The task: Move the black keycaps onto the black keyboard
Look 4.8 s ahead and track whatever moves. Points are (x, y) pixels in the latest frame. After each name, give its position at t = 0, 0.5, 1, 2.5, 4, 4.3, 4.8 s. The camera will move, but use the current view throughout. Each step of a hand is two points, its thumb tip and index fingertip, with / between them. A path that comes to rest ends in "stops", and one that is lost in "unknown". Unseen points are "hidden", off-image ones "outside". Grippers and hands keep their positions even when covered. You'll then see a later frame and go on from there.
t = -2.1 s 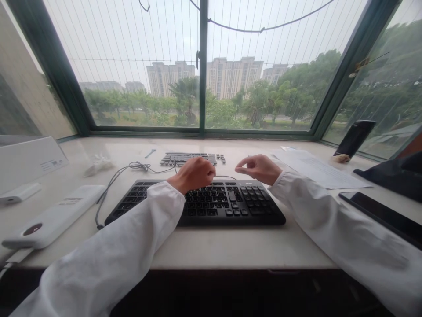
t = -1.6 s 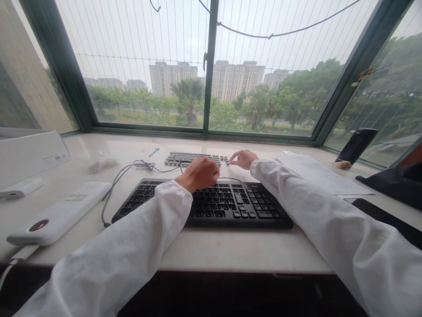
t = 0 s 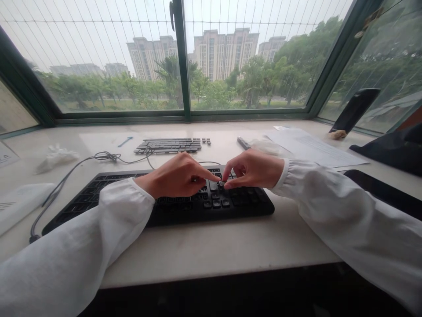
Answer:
left hand: (201, 180)/(221, 183) (200, 183)/(222, 189) (205, 186)/(221, 192) (196, 161)/(207, 165) (183, 157)/(190, 161) stops
right hand: (226, 188)/(225, 182) (224, 190)/(224, 184) (223, 188)/(225, 186) (222, 174)/(224, 173) (209, 144)/(213, 143) stops

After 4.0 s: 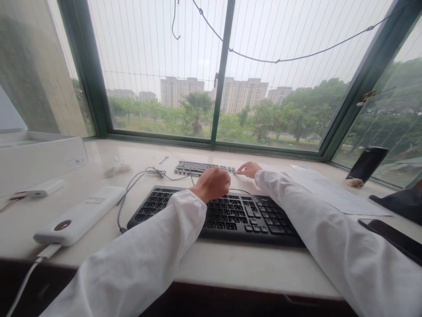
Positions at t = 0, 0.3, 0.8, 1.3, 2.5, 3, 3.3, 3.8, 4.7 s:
black keycap: (235, 173) (235, 172) (238, 172) (255, 200) (256, 208) stops
left hand: (224, 183)/(227, 187) (225, 183)/(228, 186) (226, 183)/(229, 186) (239, 196)/(252, 197) (240, 204)/(255, 209) stops
right hand: (236, 173)/(238, 172) (235, 174)/(237, 171) (238, 174)/(240, 173) (259, 203)/(255, 201) (259, 211)/(255, 207) stops

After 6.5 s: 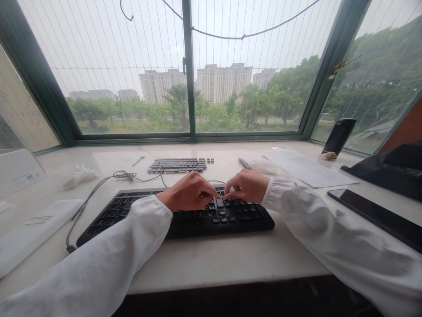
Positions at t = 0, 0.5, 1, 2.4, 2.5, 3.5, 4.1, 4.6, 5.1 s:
black keycap: (212, 162) (212, 162) (212, 162) (212, 162) (212, 162) (212, 162) (211, 161) (222, 176) (224, 188)
left hand: (207, 196)/(222, 202) (205, 198)/(220, 203) (206, 197)/(221, 203) (207, 198)/(221, 203) (206, 195)/(221, 201) (198, 177)/(205, 179) (198, 178)/(204, 180) (207, 180)/(211, 180) (219, 188)/(221, 188)
right hand: (227, 196)/(227, 195) (225, 197)/(226, 195) (227, 203)/(228, 201) (224, 200)/(227, 198) (224, 202)/(227, 200) (214, 161)/(215, 159) (212, 162)/(214, 160) (222, 177)/(224, 175) (226, 193)/(224, 190)

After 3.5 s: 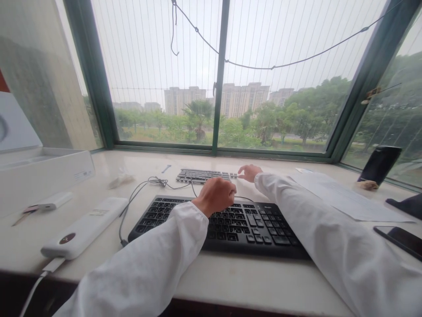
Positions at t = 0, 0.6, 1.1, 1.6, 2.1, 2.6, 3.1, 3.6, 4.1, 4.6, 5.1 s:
black keycap: (237, 177) (236, 177) (254, 193) (258, 207) (258, 211) stops
left hand: (230, 192)/(235, 195) (229, 192)/(234, 195) (238, 195)/(241, 196) (252, 206)/(252, 206) (248, 211)/(253, 210) (246, 212)/(253, 213) (250, 215)/(247, 219) (252, 216)/(244, 220) (245, 198)/(247, 197) (238, 194)/(238, 195) (234, 194)/(230, 198)
right hand: (238, 177)/(239, 174) (236, 178)/(237, 176) (253, 195)/(251, 193) (259, 212)/(253, 208) (257, 213)/(253, 208) (257, 213)/(252, 208) (256, 213)/(253, 208) (257, 213)/(256, 210) (260, 196)/(259, 195) (256, 198)/(254, 198) (245, 180)/(248, 180)

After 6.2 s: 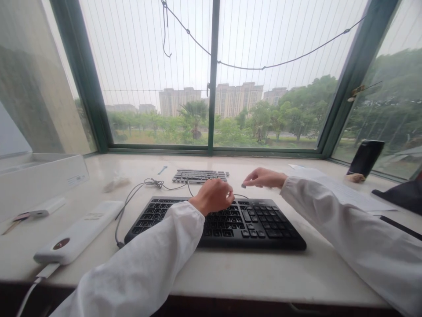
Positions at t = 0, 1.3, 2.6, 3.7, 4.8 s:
black keycap: (244, 186) (246, 198) (246, 202) stops
left hand: (231, 194)/(228, 197) (240, 202)/(244, 202) (244, 207)/(237, 213) (233, 184)/(223, 195) (231, 176)/(230, 184)
right hand: (243, 184)/(243, 186) (246, 201)/(246, 200) (244, 202)/(248, 203) (244, 196)/(247, 196) (245, 192)/(249, 192)

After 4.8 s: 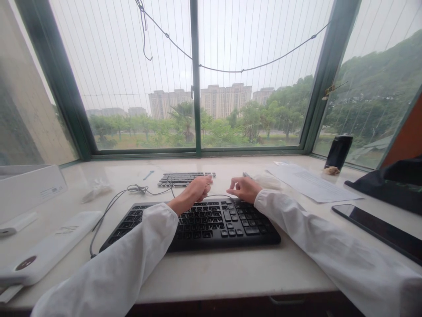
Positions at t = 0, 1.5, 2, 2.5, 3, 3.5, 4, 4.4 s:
black keycap: (214, 176) (214, 176) (214, 177) (216, 175) (225, 199) (225, 205) stops
left hand: (212, 177)/(211, 185) (205, 185)/(200, 190) (204, 184)/(200, 188) (206, 184)/(202, 190) (217, 197)/(224, 197) (217, 206)/(225, 206) stops
right hand: (228, 192)/(232, 192) (216, 177)/(216, 173) (215, 176)/(216, 174) (217, 176)/(220, 176) (227, 202)/(227, 201) (226, 208)/(226, 204) stops

